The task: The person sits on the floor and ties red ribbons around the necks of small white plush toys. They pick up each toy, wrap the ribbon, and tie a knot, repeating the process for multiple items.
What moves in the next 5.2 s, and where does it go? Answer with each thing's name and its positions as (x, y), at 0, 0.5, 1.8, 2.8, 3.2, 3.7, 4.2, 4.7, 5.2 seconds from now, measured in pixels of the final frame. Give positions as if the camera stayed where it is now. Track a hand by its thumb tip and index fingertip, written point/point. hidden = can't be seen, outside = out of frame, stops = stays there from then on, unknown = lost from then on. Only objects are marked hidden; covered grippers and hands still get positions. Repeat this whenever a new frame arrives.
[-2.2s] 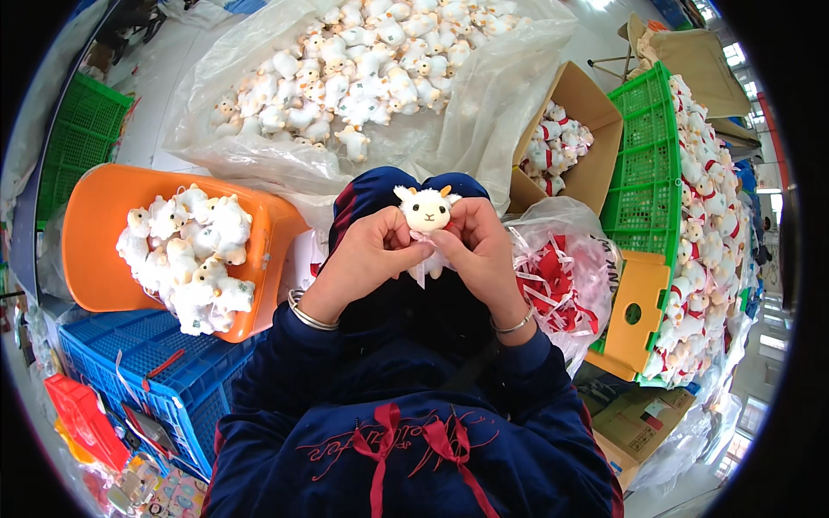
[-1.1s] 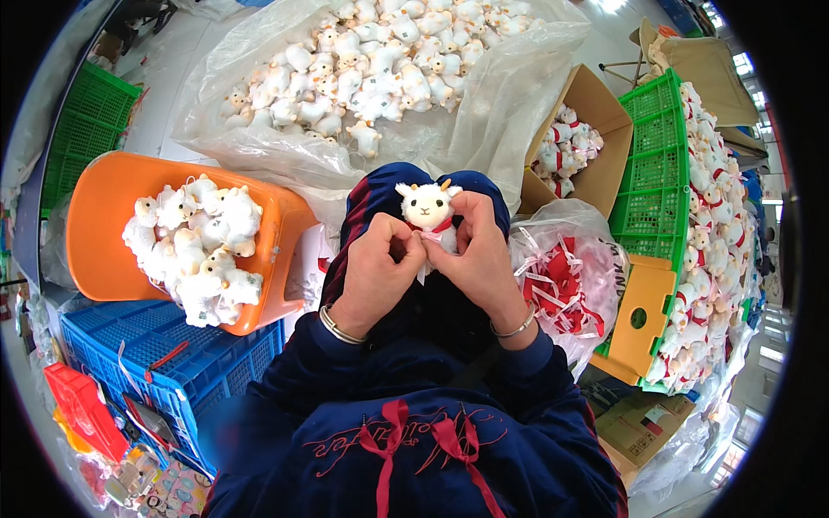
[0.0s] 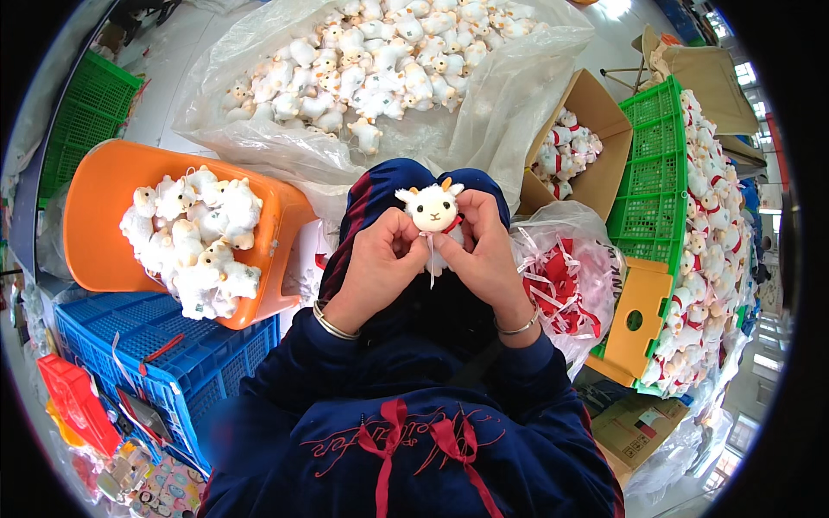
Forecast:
red and pale pink ribbon: (435, 234) (427, 236) (433, 229) (442, 218) (442, 218) (443, 215) (443, 232) (433, 237) (430, 233)
left hand: (424, 239)/(415, 240) (427, 239)/(421, 240) (427, 231)/(418, 234) (429, 222)/(422, 221) (431, 223)/(427, 220) (438, 223)/(433, 219) (434, 225)/(424, 222) (418, 218)/(417, 225) (421, 217)/(416, 234)
right hand: (433, 237)/(452, 202) (432, 236)/(451, 201) (450, 242)/(452, 231) (458, 228)/(460, 230) (457, 229)/(461, 225) (452, 224)/(455, 216) (449, 240)/(448, 231) (444, 248)/(443, 241) (446, 243)/(448, 229)

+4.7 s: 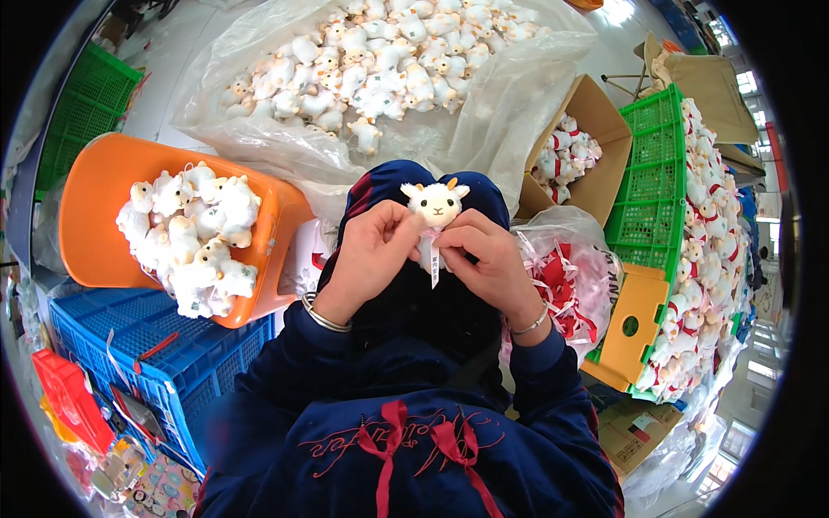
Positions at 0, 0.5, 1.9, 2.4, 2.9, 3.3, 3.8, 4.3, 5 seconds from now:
white plush goat toy: (434, 221) (431, 224) (421, 225) (421, 227) (417, 229) (419, 231) (421, 232) (445, 231) (457, 238)
red and pale pink ribbon: (433, 240) (430, 236) (420, 236) (422, 237) (418, 243) (419, 245) (427, 249) (455, 245) (458, 259)
left hand: (418, 221)/(417, 228) (421, 220)/(416, 236) (418, 215)/(401, 243) (399, 224)/(388, 227) (396, 249)/(392, 244) (394, 241)/(388, 235) (409, 242)/(408, 245) (438, 243)/(437, 251) (457, 260)/(454, 264)
right hand: (444, 251)/(443, 244) (445, 246)/(448, 232) (427, 250)/(430, 238) (435, 247)/(433, 241) (433, 254)/(431, 244) (429, 263)/(430, 251) (433, 262)/(435, 250) (494, 260)/(495, 245) (464, 262)/(475, 250)

